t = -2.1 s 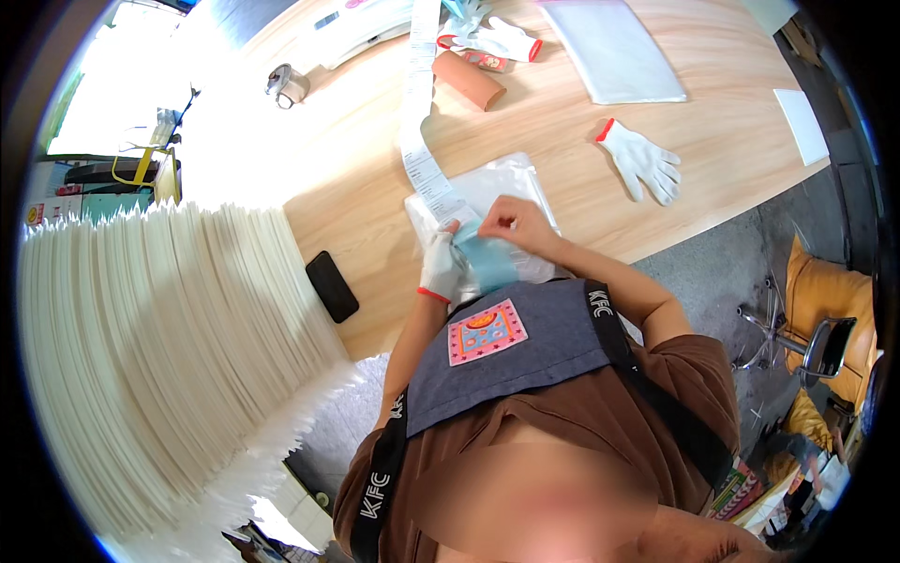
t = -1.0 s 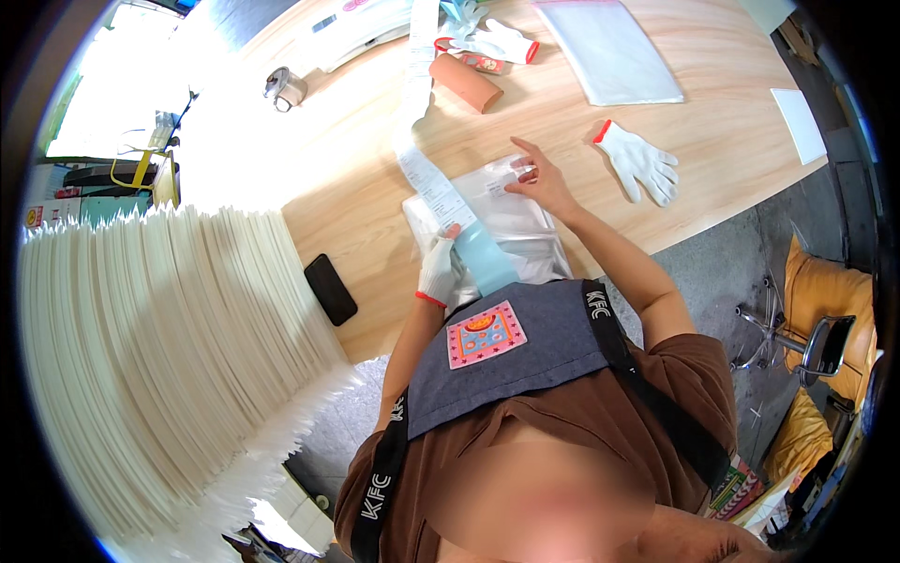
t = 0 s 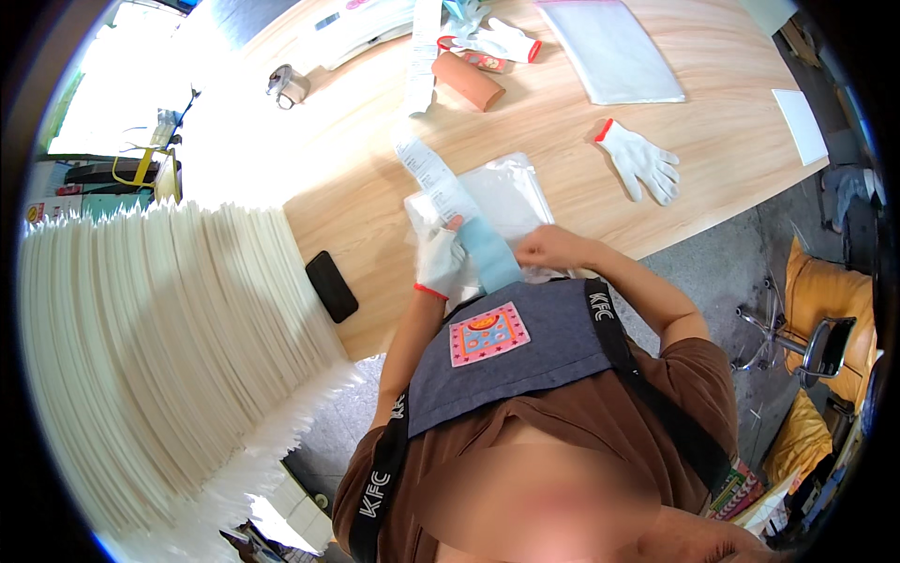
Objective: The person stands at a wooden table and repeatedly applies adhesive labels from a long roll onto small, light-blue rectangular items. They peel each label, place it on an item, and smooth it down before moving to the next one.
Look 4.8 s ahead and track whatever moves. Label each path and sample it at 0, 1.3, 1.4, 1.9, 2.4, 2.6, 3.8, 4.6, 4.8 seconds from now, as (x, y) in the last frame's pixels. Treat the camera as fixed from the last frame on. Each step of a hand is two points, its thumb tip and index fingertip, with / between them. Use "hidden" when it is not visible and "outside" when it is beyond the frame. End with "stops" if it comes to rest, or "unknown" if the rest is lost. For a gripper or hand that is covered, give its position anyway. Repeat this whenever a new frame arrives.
small white printed label: hidden hidden hidden hidden hidden hidden (470, 242) (503, 182) (502, 181)
right hand: (522, 265)/(526, 266) (512, 175)/(517, 174) (512, 177)/(516, 173) (514, 189)/(515, 159) (520, 168)/(521, 169) (521, 185)/(521, 185) (489, 245)/(489, 243) (515, 173)/(520, 170) (514, 178)/(519, 173)

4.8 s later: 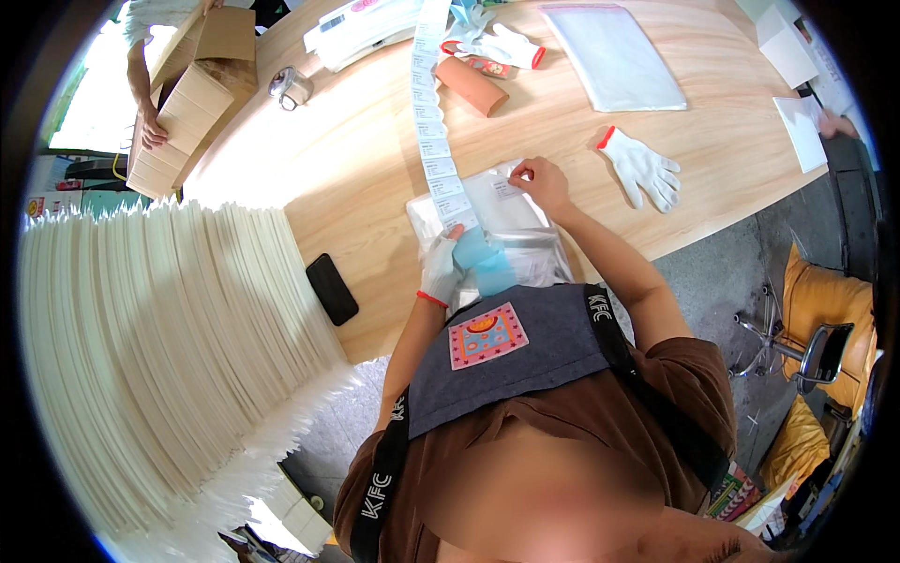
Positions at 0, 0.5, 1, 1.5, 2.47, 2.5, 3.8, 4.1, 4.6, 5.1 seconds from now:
long strip of white labels on blue backing: (447, 193) (447, 192) (438, 195) (457, 192) (446, 192) (446, 192) (447, 191) (437, 193) (463, 189) (467, 194)
small white printed label: hidden hidden hidden (468, 220) (504, 193) (503, 193) (502, 187) hidden hidden hidden
clear plastic bag: (495, 218) (495, 218) (494, 238) hidden hidden hidden hidden hidden hidden hidden
clear plastic bag: hidden hidden hidden (497, 221) (497, 221) (497, 221) (497, 221) (505, 262) hidden hidden
left hand: (461, 227)/(467, 220) (460, 226)/(467, 221) (443, 225)/(453, 217) (474, 228)/(475, 218) (462, 225)/(467, 217) (463, 225)/(467, 217) (461, 225)/(469, 220) (444, 221)/(453, 214) (477, 230)/(480, 217) (468, 220)/(476, 213)
right hand: (514, 183)/(519, 178) (514, 184)/(520, 156) (517, 217)/(514, 215) (486, 222)/(483, 201) (515, 182)/(516, 183) (515, 182)/(517, 182) (524, 170)/(525, 173) (517, 252)/(515, 249) (492, 229)/(487, 207) (495, 210)/(487, 213)

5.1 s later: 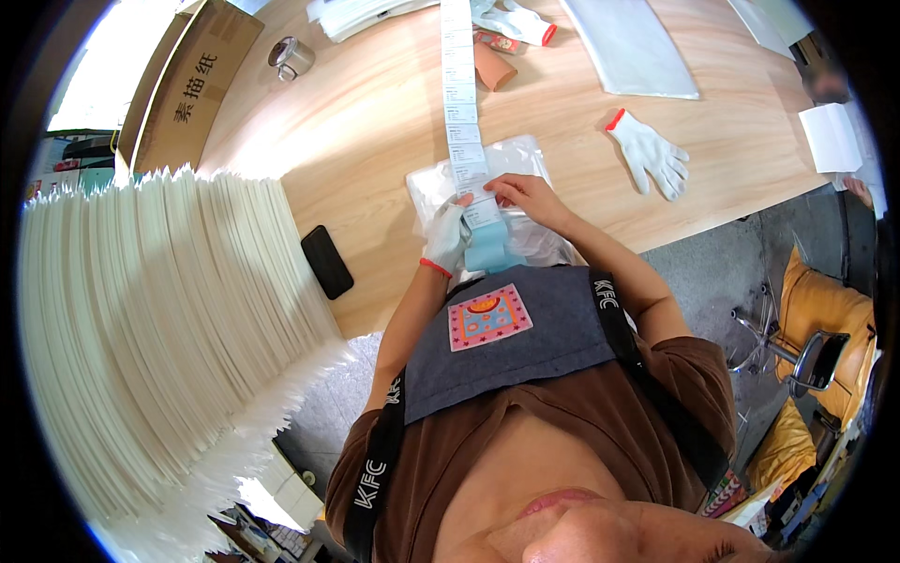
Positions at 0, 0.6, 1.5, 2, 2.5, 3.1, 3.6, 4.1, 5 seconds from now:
long strip of white labels on blue backing: (470, 169) (470, 169) (460, 165) (461, 164) (461, 163) (473, 166) (420, 148) (453, 168) (440, 173)
small white printed label: (482, 217) (478, 213) (509, 165) (507, 164) (506, 164) hidden hidden hidden hidden
clear plastic bag: (499, 204) (499, 204) (499, 204) (499, 204) (509, 195) (530, 228) hidden hidden hidden
right hand: (498, 186)/(489, 189) (495, 206)/(492, 197) (520, 153)/(525, 152) (524, 152)/(527, 145) (529, 149)/(533, 125) (520, 187)/(509, 185) (413, 135)/(397, 99) (499, 191)/(483, 170) (523, 157)/(524, 160)

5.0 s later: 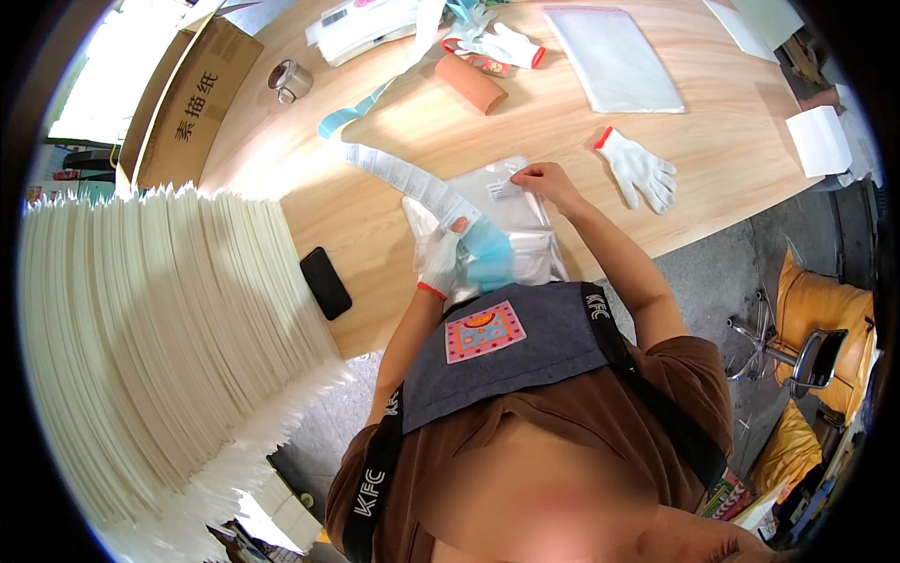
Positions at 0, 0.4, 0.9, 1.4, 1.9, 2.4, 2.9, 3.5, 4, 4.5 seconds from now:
small white printed label: hidden hidden hidden hidden hidden (461, 225) (482, 197) (498, 183) stops
clear plastic bag: (494, 217) (494, 217) (494, 217) (494, 215) (508, 258) hidden hidden hidden hidden hidden
right hand: (515, 178)/(516, 181) (514, 175)/(517, 172) (514, 185)/(515, 167) (519, 171)/(521, 170) (520, 245)/(518, 241) (478, 228)/(474, 215) (497, 192)/(496, 193) (512, 180)/(515, 176) (515, 183)/(520, 158) (521, 170)/(520, 171)

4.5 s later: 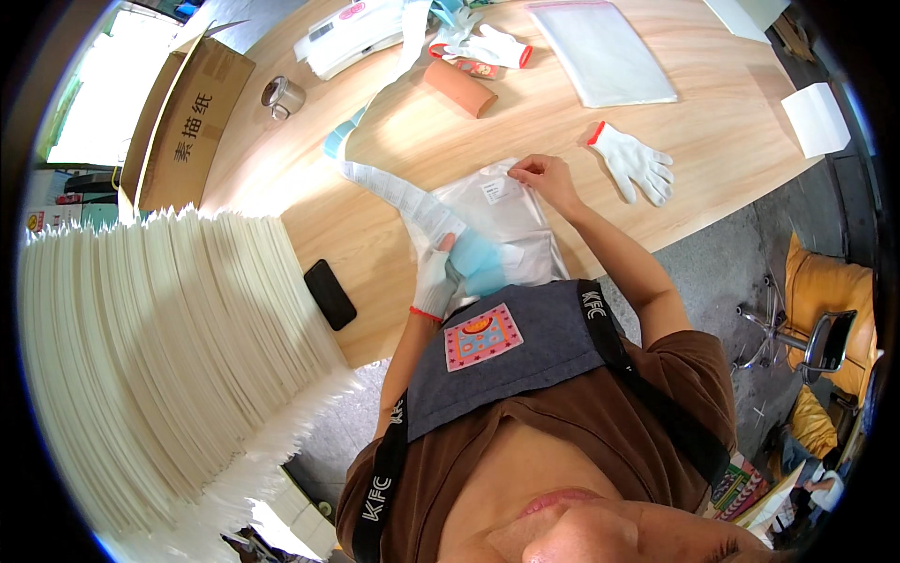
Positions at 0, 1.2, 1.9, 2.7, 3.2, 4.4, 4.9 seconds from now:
long strip of white labels on blue backing: (420, 208) (442, 194) (429, 201) stops
small white printed label: hidden (467, 242) (496, 188) (494, 187) hidden hidden hidden
small white printed label: hidden hidden hidden hidden hidden (461, 241) (495, 188)
clear plastic bag: hidden (487, 214) (487, 214) (490, 218) (502, 256) hidden hidden
right hand: (515, 172)/(515, 173) (480, 238)/(479, 233) (507, 177)/(511, 175) (511, 174)/(513, 158) (515, 238)/(513, 238) (478, 236)/(474, 228) (509, 178)/(512, 180)

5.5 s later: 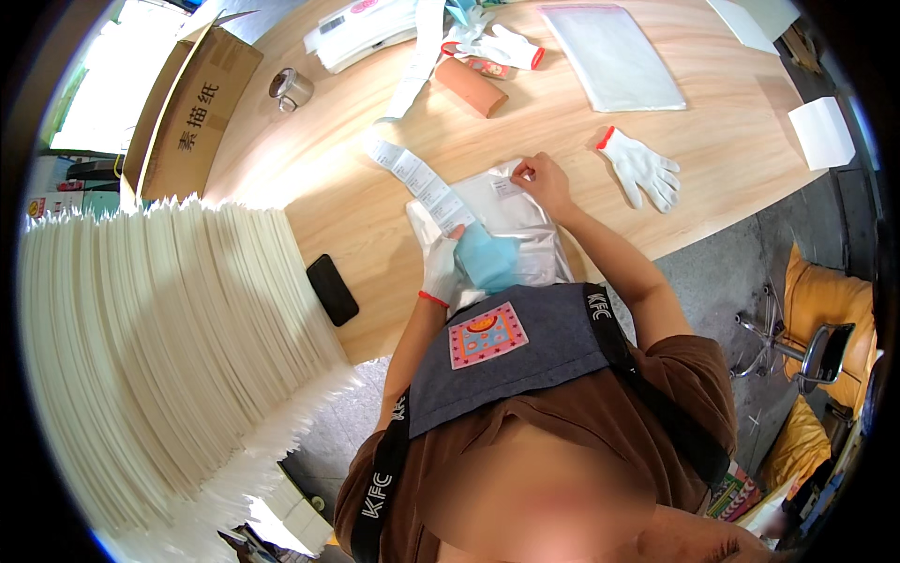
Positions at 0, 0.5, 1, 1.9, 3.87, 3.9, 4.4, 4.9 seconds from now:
small white printed label: hidden hidden hidden (468, 241) (496, 197) (495, 205) hidden hidden
small white printed label: hidden hidden hidden hidden hidden hidden (462, 222) (467, 242)
clear plastic bag: (496, 220) (497, 219) (515, 263) hidden hidden hidden hidden hidden
clear plastic bag: hidden hidden (491, 204) (491, 204) (495, 221) (495, 228) (524, 267) hidden
right hand: (516, 181)/(520, 176) (517, 179)/(517, 160) (521, 244)/(519, 243) (486, 235)/(484, 233) (517, 192)/(515, 194) (516, 201)/(514, 204) (499, 216)/(495, 209) (482, 239)/(479, 232)

